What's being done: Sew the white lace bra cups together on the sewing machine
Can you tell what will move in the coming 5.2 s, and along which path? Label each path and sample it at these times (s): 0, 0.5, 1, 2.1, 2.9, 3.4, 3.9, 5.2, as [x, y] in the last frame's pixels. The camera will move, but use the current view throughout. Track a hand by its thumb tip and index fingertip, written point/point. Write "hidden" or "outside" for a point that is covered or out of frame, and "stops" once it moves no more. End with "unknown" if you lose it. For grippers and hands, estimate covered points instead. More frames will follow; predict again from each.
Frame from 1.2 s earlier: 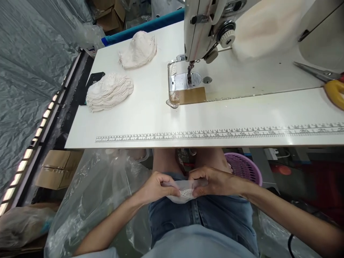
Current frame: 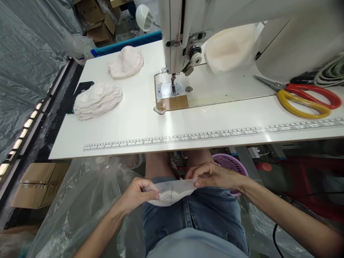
white lace bra cup with mesh lining: [170, 193] [171, 198] [177, 195] [182, 192] stops
left hand: [162, 194]/[159, 197] [171, 200]/[170, 200] [173, 201]/[172, 199] [180, 198]/[179, 192] [182, 192]/[180, 194] [183, 195]/[182, 200] [182, 192]/[181, 197] [185, 193]/[182, 195]
right hand: [196, 185]/[195, 190] [182, 204]/[181, 200] [185, 195]/[189, 199] [186, 194]/[189, 197] [187, 194]/[192, 197] [184, 197]/[190, 200] [188, 201]/[194, 202] [186, 200]/[192, 199]

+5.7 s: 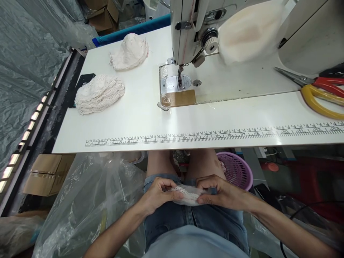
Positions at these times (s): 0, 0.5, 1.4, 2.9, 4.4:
white lace bra cup with mesh lining: [187, 195] [187, 194] [187, 194] [195, 192] [196, 194]
left hand: [185, 196]/[181, 195] [190, 195]/[184, 196] [188, 191]/[185, 182] [198, 187]/[195, 187] [205, 189]/[199, 190]
right hand: [197, 201]/[201, 204] [194, 198]/[198, 199] [188, 185]/[192, 188] [211, 180]/[209, 187] [253, 180]/[238, 176]

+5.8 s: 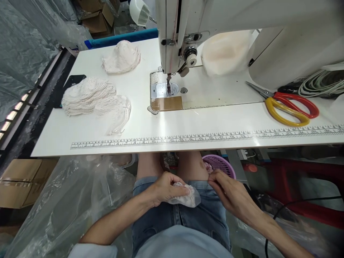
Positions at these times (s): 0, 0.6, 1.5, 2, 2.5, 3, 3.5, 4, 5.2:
white lace bra cup with mesh lining: [187, 196] [189, 197] [193, 194] [192, 192] [192, 192] [189, 192] [189, 189] [187, 189] [184, 188]
left hand: [195, 192]/[189, 193] [200, 194]/[193, 193] [203, 191]/[197, 192] [194, 181]/[190, 195] [192, 188]/[189, 189] [190, 184]/[188, 188] [188, 183]/[186, 187] [187, 191]/[186, 188] [184, 187]/[184, 188]
right hand: [210, 183]/[209, 187] [200, 190]/[194, 191] [200, 197]/[196, 191] [196, 193]/[198, 198] [193, 189]/[200, 197] [192, 188]/[197, 195] [190, 186]/[195, 194] [189, 187]/[195, 194] [189, 186]/[189, 193]

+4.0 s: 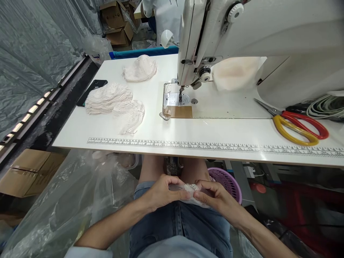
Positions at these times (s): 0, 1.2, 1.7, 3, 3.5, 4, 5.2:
white lace bra cup with mesh lining: [192, 194] [189, 193] [190, 195] [169, 179] [173, 124] [169, 124] [172, 107]
left hand: [193, 196]/[191, 193] [189, 192]/[189, 194] [190, 194]/[190, 195] [178, 148]/[176, 155] [178, 104]/[175, 108] [179, 104]/[177, 106] [168, 97]/[177, 100]
right hand: [194, 192]/[199, 201] [195, 192]/[194, 199] [193, 189]/[193, 191] [187, 165]/[193, 173] [201, 108]/[186, 110] [193, 113]/[180, 113] [186, 116]/[179, 109]

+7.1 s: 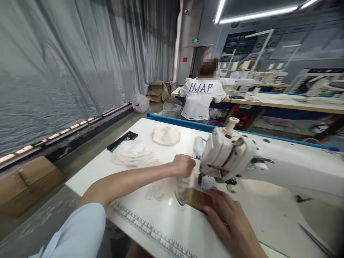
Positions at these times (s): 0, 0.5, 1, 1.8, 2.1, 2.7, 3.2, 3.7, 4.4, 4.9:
white lace bra cup with mesh lining: [187, 181] [183, 223] outside outside outside outside outside outside outside outside
white lace bra cup piece: [149, 190] [149, 191] outside outside outside outside outside outside outside outside
left hand: [192, 172]/[192, 172] [162, 175]/[163, 175] [170, 246]/[171, 234] outside outside outside outside outside outside outside

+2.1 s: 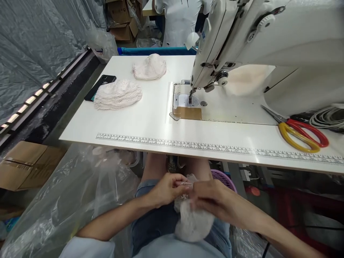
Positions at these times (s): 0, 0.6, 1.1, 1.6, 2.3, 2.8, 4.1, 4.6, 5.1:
white lace bra cup with mesh lining: [193, 221] [187, 190] [183, 194] stops
white lace bra cup piece: [184, 189] [183, 181] [180, 184] [182, 187] stops
left hand: [194, 187]/[192, 188] [190, 187]/[189, 188] [188, 189]/[184, 193] [183, 190]/[183, 194] [182, 196]/[179, 195] [181, 195]/[177, 195] [182, 190]/[178, 194] [183, 196]/[181, 195] [182, 196]/[176, 196]
right hand: [194, 204]/[192, 211] [189, 179]/[193, 184] [183, 180]/[185, 184] [191, 189]/[190, 186] [186, 193]/[189, 197] [187, 194]/[190, 195] [188, 194]/[187, 196] [191, 196]/[187, 193] [191, 200]/[192, 201]

